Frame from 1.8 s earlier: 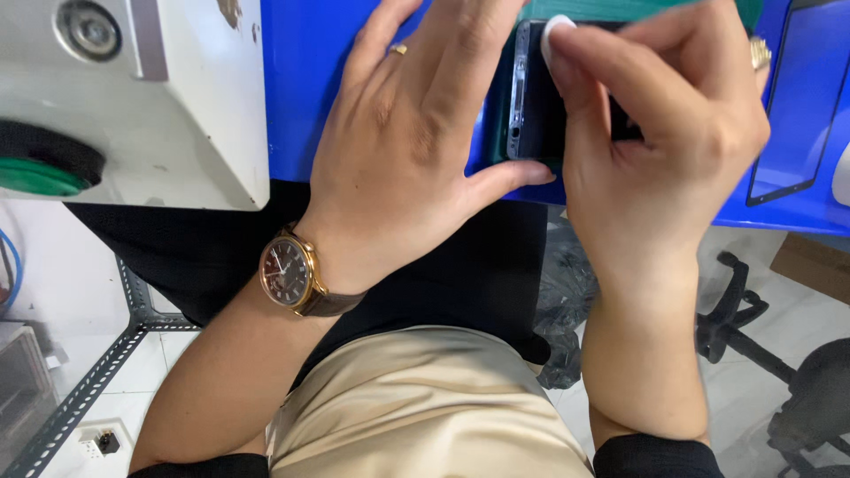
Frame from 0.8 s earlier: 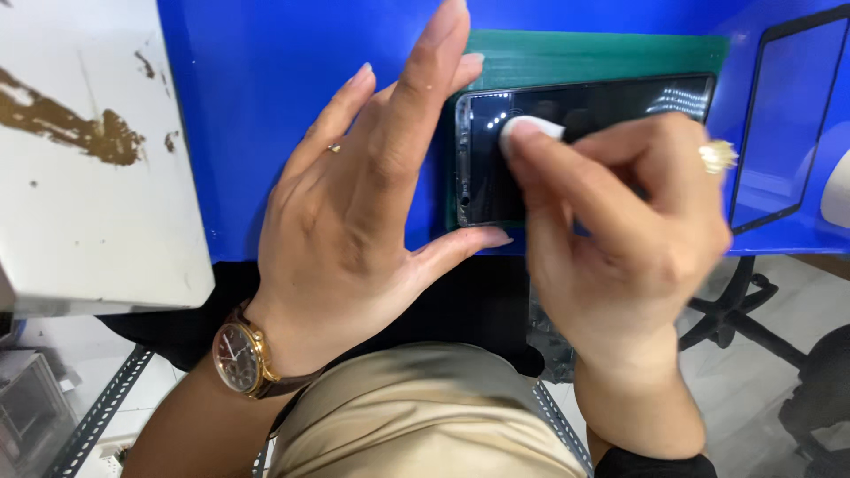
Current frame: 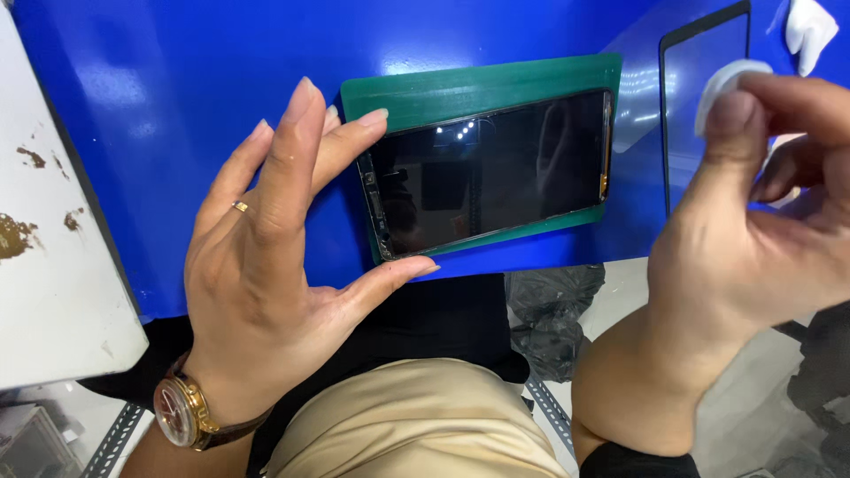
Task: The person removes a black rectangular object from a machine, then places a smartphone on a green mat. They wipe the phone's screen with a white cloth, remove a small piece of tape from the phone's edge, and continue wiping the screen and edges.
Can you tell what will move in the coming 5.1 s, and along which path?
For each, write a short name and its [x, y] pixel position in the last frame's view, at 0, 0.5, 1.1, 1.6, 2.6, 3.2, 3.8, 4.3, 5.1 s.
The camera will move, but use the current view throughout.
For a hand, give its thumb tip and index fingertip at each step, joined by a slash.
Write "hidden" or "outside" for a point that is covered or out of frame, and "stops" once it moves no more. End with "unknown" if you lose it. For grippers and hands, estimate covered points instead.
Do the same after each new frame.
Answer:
white wiping cloth: [725, 88] [525, 115] [531, 111] [523, 107] [500, 117] [500, 113] [427, 112] [484, 101] [402, 178]
left hand: [445, 265]/[308, 132] [450, 271]/[321, 132] [449, 266]/[327, 136] [449, 268]/[329, 127] [448, 271]/[324, 110] [452, 272]/[321, 116] [462, 268]/[325, 112] [456, 273]/[338, 122] [447, 265]/[334, 106]
right hand: [751, 86]/[739, 105] [557, 115]/[524, 136] [539, 100]/[530, 126] [543, 97]/[528, 126] [538, 107]/[490, 135] [537, 101]/[493, 126] [432, 107]/[431, 136] [488, 91]/[495, 116] [431, 163]/[416, 180]

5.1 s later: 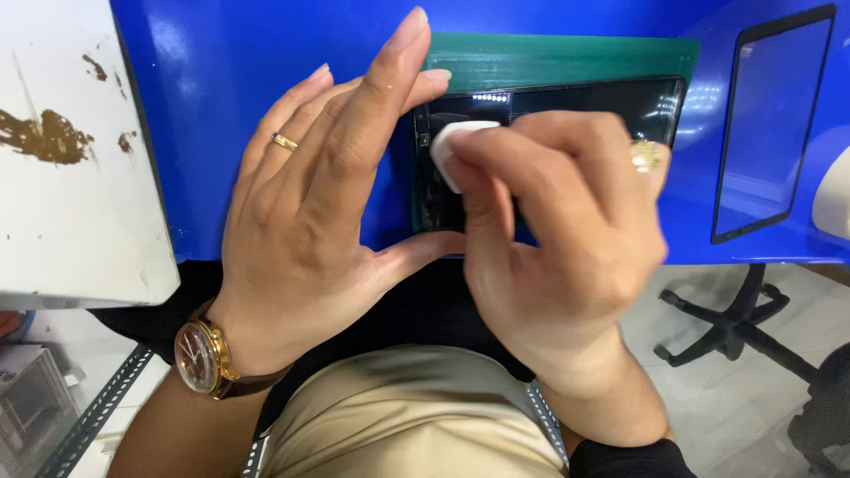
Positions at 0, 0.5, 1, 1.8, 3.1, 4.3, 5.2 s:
white wiping cloth: [456, 143] [587, 122] [596, 134] [565, 156] [491, 166] [712, 144] [701, 145]
left hand: [480, 246]/[402, 54] [493, 247]/[387, 56] [487, 248]/[391, 61] [491, 242]/[423, 65] [481, 259]/[424, 70] [486, 248]/[413, 64] [472, 247]/[401, 73]
right hand: [487, 132]/[472, 146] [596, 116]/[594, 130] [622, 129]/[618, 136] [549, 161]/[563, 168] [489, 163]/[491, 194] [719, 137]/[726, 170] [724, 142]/[734, 144]

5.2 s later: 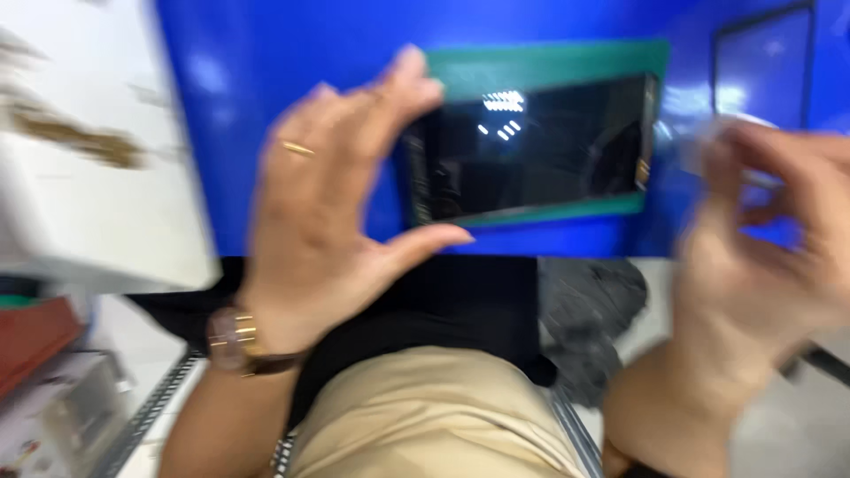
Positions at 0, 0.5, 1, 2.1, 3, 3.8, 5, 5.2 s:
white wiping cloth: [704, 143] hidden hidden [453, 123] [437, 134] [693, 115] [471, 200] [461, 198]
left hand: [479, 238]/[407, 84] [489, 246]/[446, 104] [476, 251]/[421, 123] [491, 245]/[423, 90] [476, 203]/[422, 79] [499, 244]/[422, 81] [497, 236]/[428, 94] [468, 233]/[426, 93]

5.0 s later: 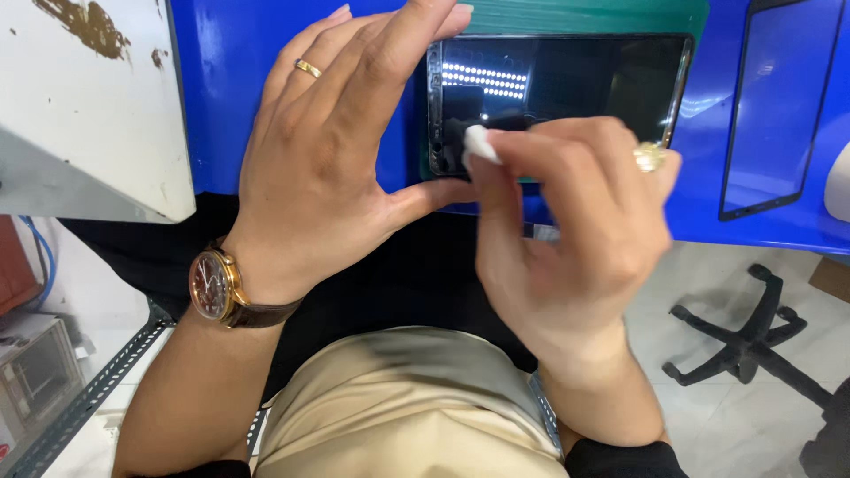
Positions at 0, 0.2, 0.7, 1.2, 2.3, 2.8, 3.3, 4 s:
white wiping cloth: [479, 143] [467, 143] [744, 132] [462, 138] [441, 144] [622, 130] [843, 147] [439, 140]
left hand: [498, 193]/[444, 9] [466, 189]/[442, 9] [496, 199]/[438, 26] [465, 187]/[440, 17] [466, 173]/[447, 27] [493, 209]/[435, 10] [485, 197]/[416, 0] [441, 174]/outside
right hand: [495, 139]/[490, 156] [486, 138]/[475, 157] [753, 132]/[756, 144] [474, 139]/[472, 158] [462, 139]/[455, 161] [619, 123]/[632, 153] [830, 150]/[843, 153] [473, 138]/[449, 149]

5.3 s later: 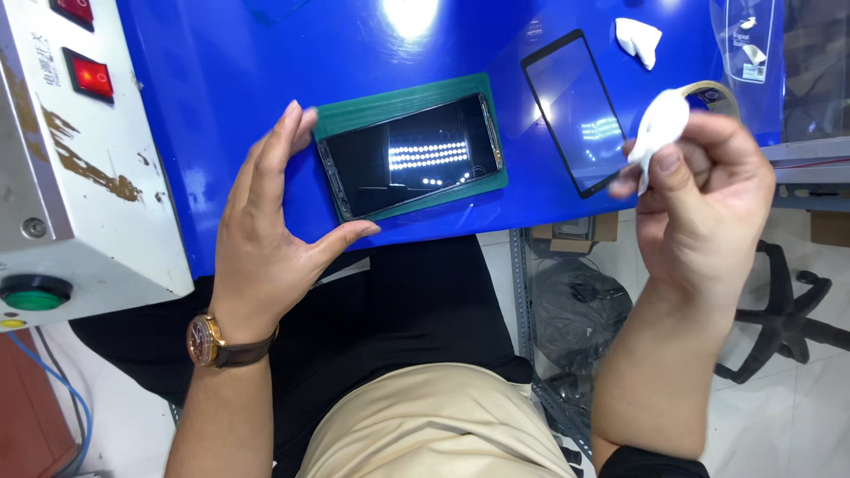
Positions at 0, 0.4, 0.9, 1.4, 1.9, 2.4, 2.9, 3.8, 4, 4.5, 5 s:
black smartphone: [412, 157] [412, 157] [412, 157] [412, 157] [412, 157] [412, 157] [412, 157] [412, 157] [412, 157] [412, 157] [438, 80]
white wiping cloth: [659, 130] [426, 317] [392, 311] [410, 300] [387, 283] [393, 283] [400, 279] [423, 267] [523, 241] [618, 126] hidden
left hand: [385, 241]/[296, 116] [442, 348]/[422, 312] [374, 298]/[370, 300] [396, 313]/[396, 312] [403, 306]/[403, 306] [391, 304]/[387, 282] [372, 290]/[371, 301] [398, 316]/[396, 316] [392, 296]/[375, 270] [423, 220]/[413, 101] [415, 147]/[362, 56]
right hand: [657, 166]/[669, 135] [425, 343]/[436, 335] [420, 304]/[414, 302] [426, 293]/[415, 289] [424, 318]/[429, 314] [443, 304]/[443, 326] [404, 295]/[402, 301] [458, 327]/[461, 329] [572, 287]/[572, 286] [654, 142]/[658, 139] unknown

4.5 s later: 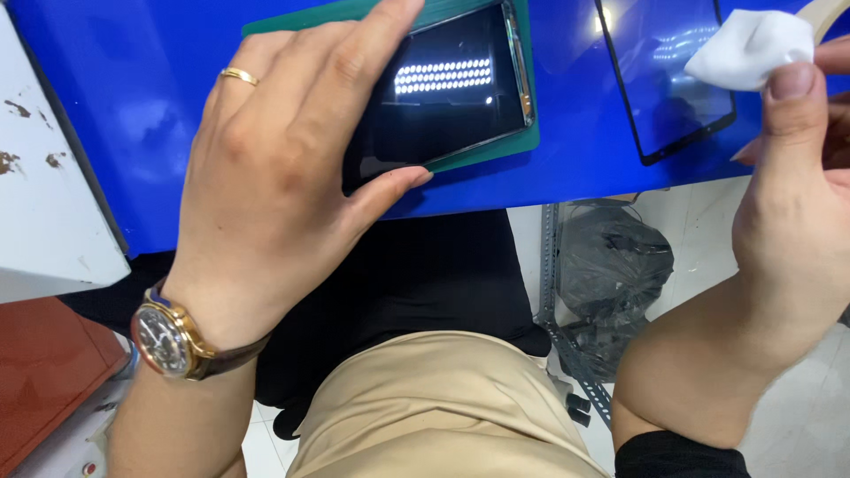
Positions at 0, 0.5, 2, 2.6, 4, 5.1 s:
black smartphone: [438, 96] outside [473, 7] outside outside outside
white wiping cloth: [750, 50] hidden outside stops
left hand: [428, 187]/[405, 8] [404, 90]/outside [421, 63]/outside [408, 55]/outside [397, 68]/outside [431, 93]/outside

